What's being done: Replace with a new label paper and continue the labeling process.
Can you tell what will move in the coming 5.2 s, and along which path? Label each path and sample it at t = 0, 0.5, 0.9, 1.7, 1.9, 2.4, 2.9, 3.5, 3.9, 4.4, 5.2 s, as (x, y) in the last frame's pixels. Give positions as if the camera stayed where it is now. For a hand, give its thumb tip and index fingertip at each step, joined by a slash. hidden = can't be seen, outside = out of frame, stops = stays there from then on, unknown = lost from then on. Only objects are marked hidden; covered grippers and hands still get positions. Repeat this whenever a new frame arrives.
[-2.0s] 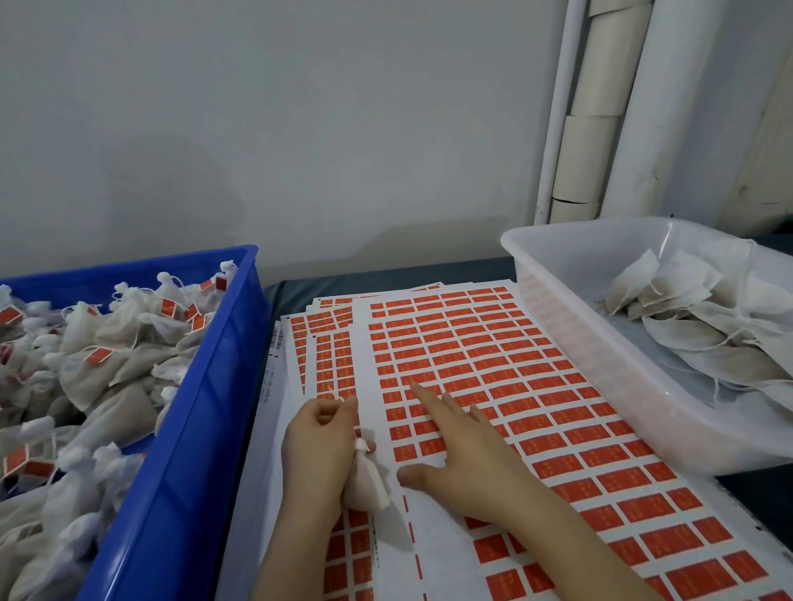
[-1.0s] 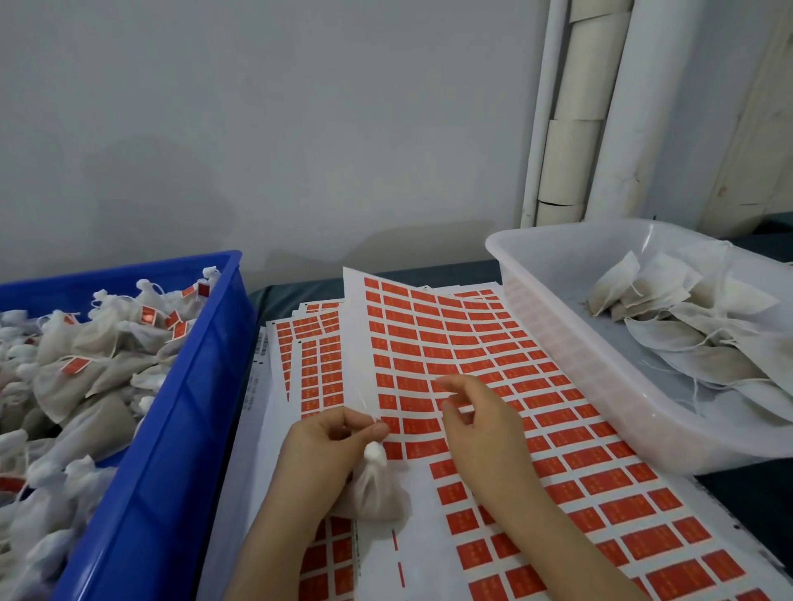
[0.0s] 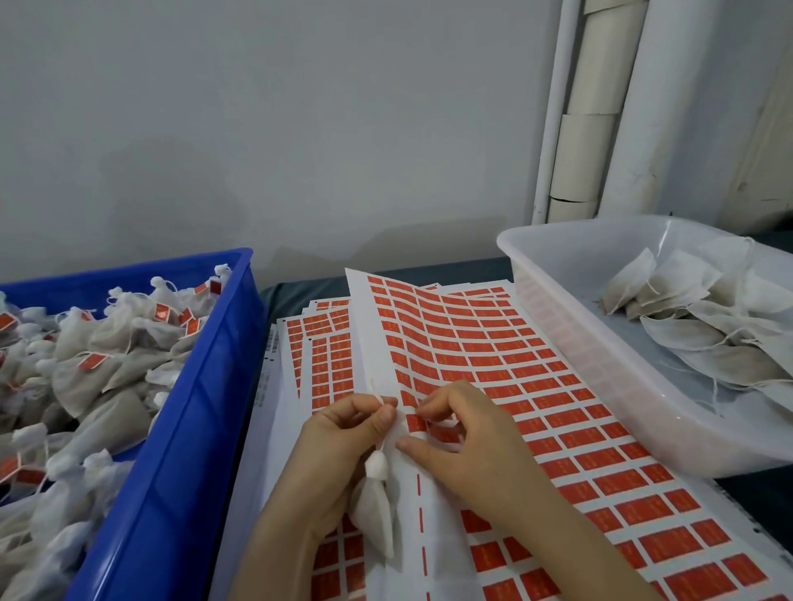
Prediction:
white drawstring tea bag: (374, 508) (383, 511) (377, 510) (381, 512) (375, 510) (368, 511) (372, 493) (391, 551) (393, 555) (400, 553) (410, 542)
red sticker label: (428, 427) (432, 432) (426, 427) (425, 430) (424, 430) (432, 429) (444, 370) (415, 363) (438, 357) (471, 367) (416, 405)
left hand: (391, 412)/(401, 412) (396, 412)/(408, 405) (395, 407)/(404, 401) (398, 412)/(406, 404) (396, 409)/(403, 402) (387, 407)/(386, 410) (378, 377)/(384, 378) (437, 419)/(461, 421) (432, 411)/(455, 421) (431, 403)/(445, 409) (418, 400)/(437, 387)
right hand: (389, 436)/(414, 418) (401, 431)/(404, 428) (408, 423)/(406, 426) (409, 425)/(401, 423) (412, 421)/(403, 419) (438, 401)/(439, 411) (462, 376)/(456, 378) (425, 391)/(400, 393) (437, 380)/(421, 401) (484, 363)/(470, 350) (422, 395)/(427, 360)

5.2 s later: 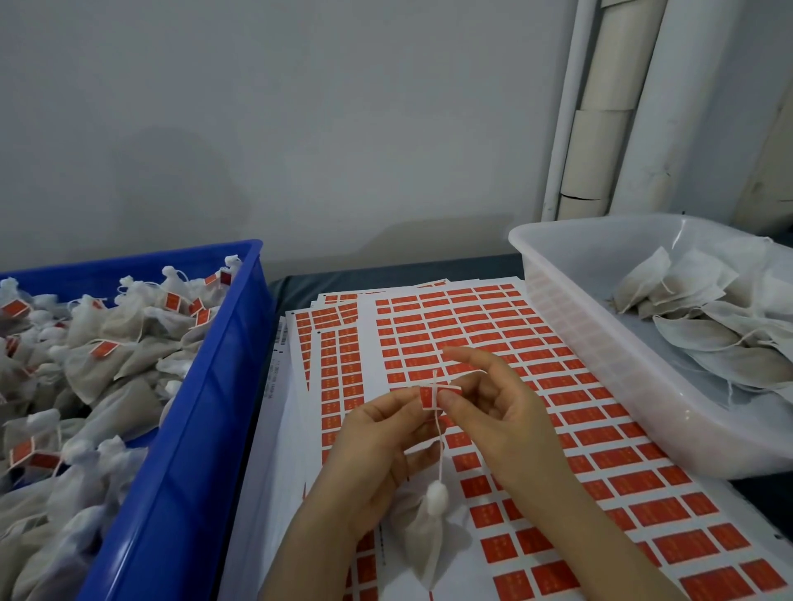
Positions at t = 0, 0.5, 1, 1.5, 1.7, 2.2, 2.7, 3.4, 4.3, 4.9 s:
white drawstring tea bag: (421, 535) (421, 535) (423, 529) (422, 525) (422, 526) (422, 506) (418, 495) stops
red sticker label: (439, 397) (440, 396) (437, 391) (430, 389) (431, 386) (437, 389) (439, 384) (439, 380) (435, 385) (440, 387)
left hand: (431, 394)/(449, 381) (432, 393)/(449, 382) (444, 394)/(453, 380) (432, 387)/(424, 359) (435, 387)/(424, 362) (432, 389)/(446, 387) (429, 386)/(443, 379) (429, 381)/(437, 374) (422, 382)/(438, 389) (434, 385)/(442, 380)
right hand: (435, 389)/(441, 354) (434, 391)/(442, 355) (440, 386)/(443, 376) (437, 386)/(440, 385) (437, 386)/(441, 388) (439, 390)/(436, 383) (437, 387)/(442, 343) (450, 379)/(473, 358) (442, 382)/(459, 369) (445, 380)/(447, 382)

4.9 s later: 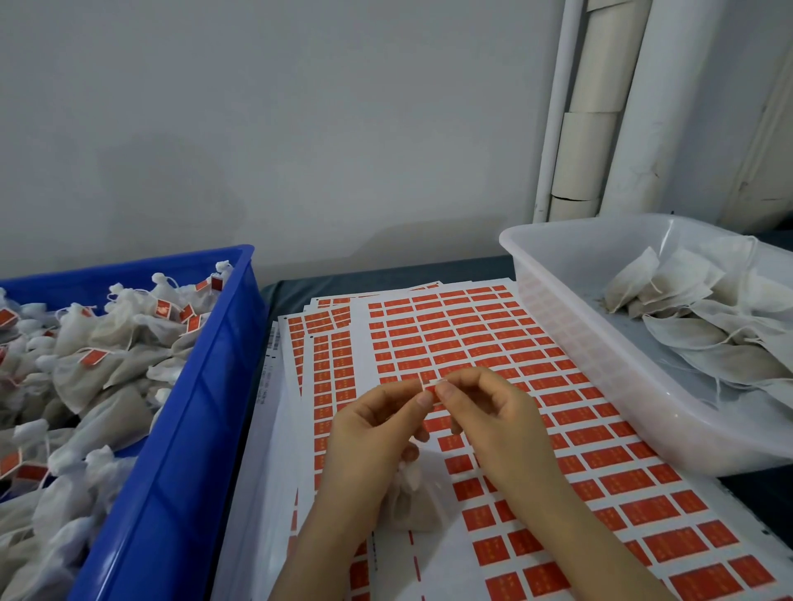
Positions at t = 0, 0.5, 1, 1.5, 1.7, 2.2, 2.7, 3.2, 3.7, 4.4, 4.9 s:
white drawstring tea bag: (413, 499) (412, 496) (412, 498) (412, 500) (413, 501) (415, 501) (422, 502) (409, 453) (430, 451) hidden hidden
red sticker label: (430, 390) (409, 389) (403, 411) (424, 397) (415, 399) (425, 399) (429, 384) (385, 382) hidden hidden hidden
left hand: (425, 389)/(432, 384) (410, 382)/(419, 385) (385, 398)/(400, 402) (411, 383)/(411, 382) (404, 390)/(408, 394) (422, 387)/(420, 390) (417, 384)/(421, 393) (370, 378)/(364, 379) (426, 423)/(419, 419) (150, 332)/(146, 334) (214, 371)/(207, 343)
right hand: (435, 384)/(437, 385) (451, 373)/(436, 376) (405, 403)/(415, 405) (420, 397)/(427, 400) (415, 399)/(421, 395) (426, 393)/(430, 400) (430, 393)/(429, 378) (412, 409)/(412, 417) (442, 385)/(424, 394) (445, 389)/(424, 409) (434, 398)/(418, 415)

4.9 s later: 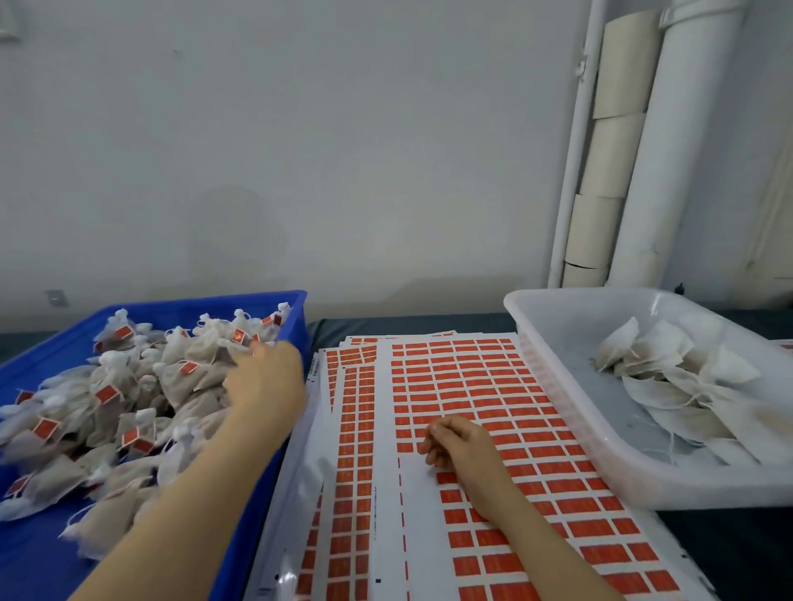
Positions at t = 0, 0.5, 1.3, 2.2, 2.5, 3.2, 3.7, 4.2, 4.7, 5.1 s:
white drawstring tea bag: hidden hidden (705, 401) (441, 442) (433, 420) (430, 428) (427, 433) (429, 435) (429, 446) (441, 450)
left hand: (279, 384)/(275, 364) (469, 521)/(417, 465) (465, 522)/(415, 465) (457, 406)/(473, 409) (427, 397)/(425, 403) (442, 407)/(437, 405) (440, 407)/(433, 415) (438, 413)/(433, 414) (454, 418)/(455, 423) (457, 435)/(448, 459)
right hand: (433, 423)/(420, 435) (558, 378)/(554, 384) (706, 397)/(700, 373) (441, 400)/(431, 410) (458, 384)/(447, 377) (452, 409)/(452, 406) (450, 410)/(451, 412) (486, 394)/(482, 394) (482, 397)/(466, 396) (479, 398)/(472, 405)

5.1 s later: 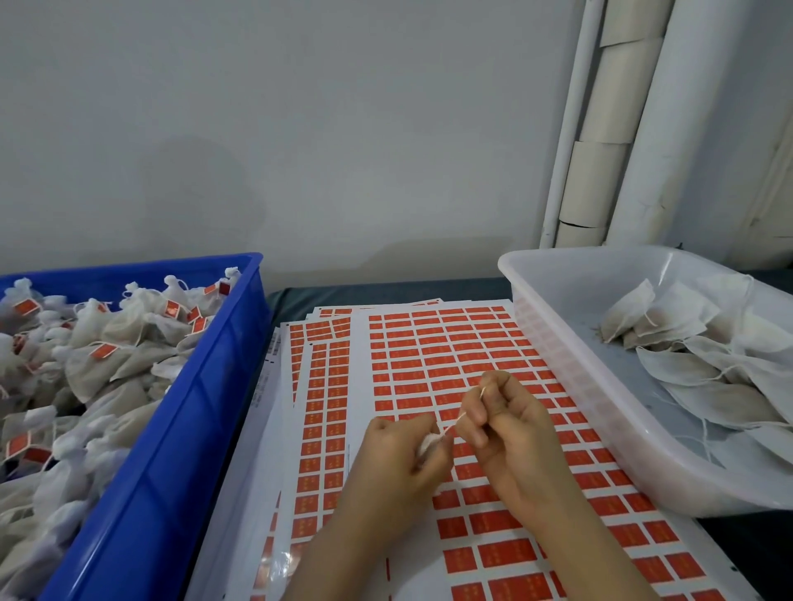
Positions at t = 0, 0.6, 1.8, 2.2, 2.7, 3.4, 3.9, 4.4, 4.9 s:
white drawstring tea bag: (429, 450) hidden (403, 425) (393, 428) (428, 466) (396, 470) (398, 477) (383, 484) (388, 483)
left hand: (449, 429)/(438, 460) (417, 428)/(428, 434) (399, 404)/(396, 407) (388, 391)/(392, 398) (435, 422)/(445, 437) (332, 387)/(346, 388) (331, 383)/(347, 388) (354, 406)/(351, 407) (368, 394)/(367, 401)
right hand: (478, 382)/(470, 394) (426, 414)/(427, 418) (417, 440)/(423, 446) (400, 453)/(406, 446) (434, 413)/(424, 410) (380, 455)/(395, 472) (381, 462)/(392, 470) (393, 446)/(418, 396) (411, 431)/(422, 394)

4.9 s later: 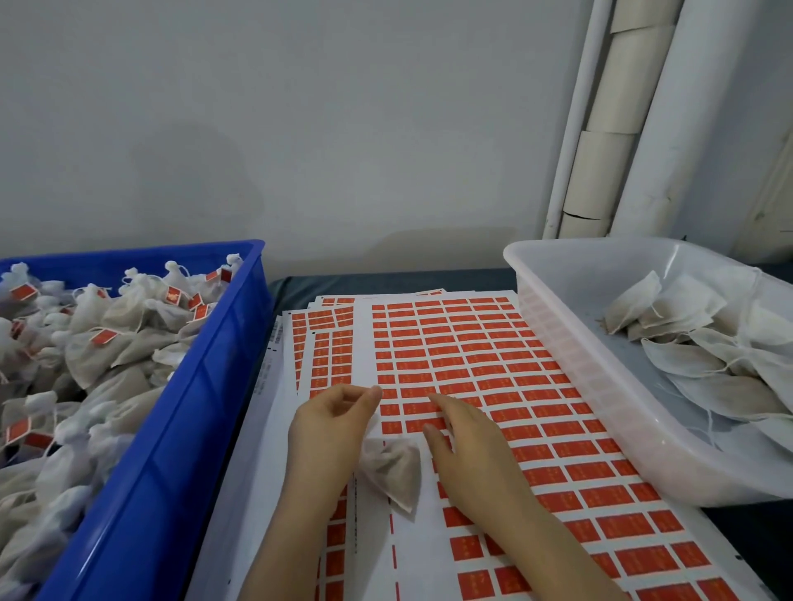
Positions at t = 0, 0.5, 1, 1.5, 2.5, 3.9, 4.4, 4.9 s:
white drawstring tea bag: (394, 471) (409, 460) (417, 457) (450, 482) (450, 482) (439, 465) (438, 474) (443, 473)
sheet of red labels: (486, 419) (494, 416) (498, 410) (503, 410) (502, 412) (482, 421) stops
red sticker label: (409, 426) (413, 415) (418, 403) (423, 390) (425, 389) (423, 386) (410, 398) (415, 392)
left hand: (374, 382)/(373, 389) (381, 388)/(389, 394) (397, 384)/(412, 387) (398, 385)/(407, 385) (399, 383)/(410, 387) (397, 369)/(410, 360) (403, 371)/(423, 364) (408, 373)/(430, 358)
right hand: (416, 419)/(427, 384) (409, 409)/(413, 376) (406, 392)/(409, 371) (421, 389)/(412, 384) (423, 391)/(413, 384) (433, 384)/(422, 355) (411, 398)/(428, 323) (412, 387)/(445, 320)

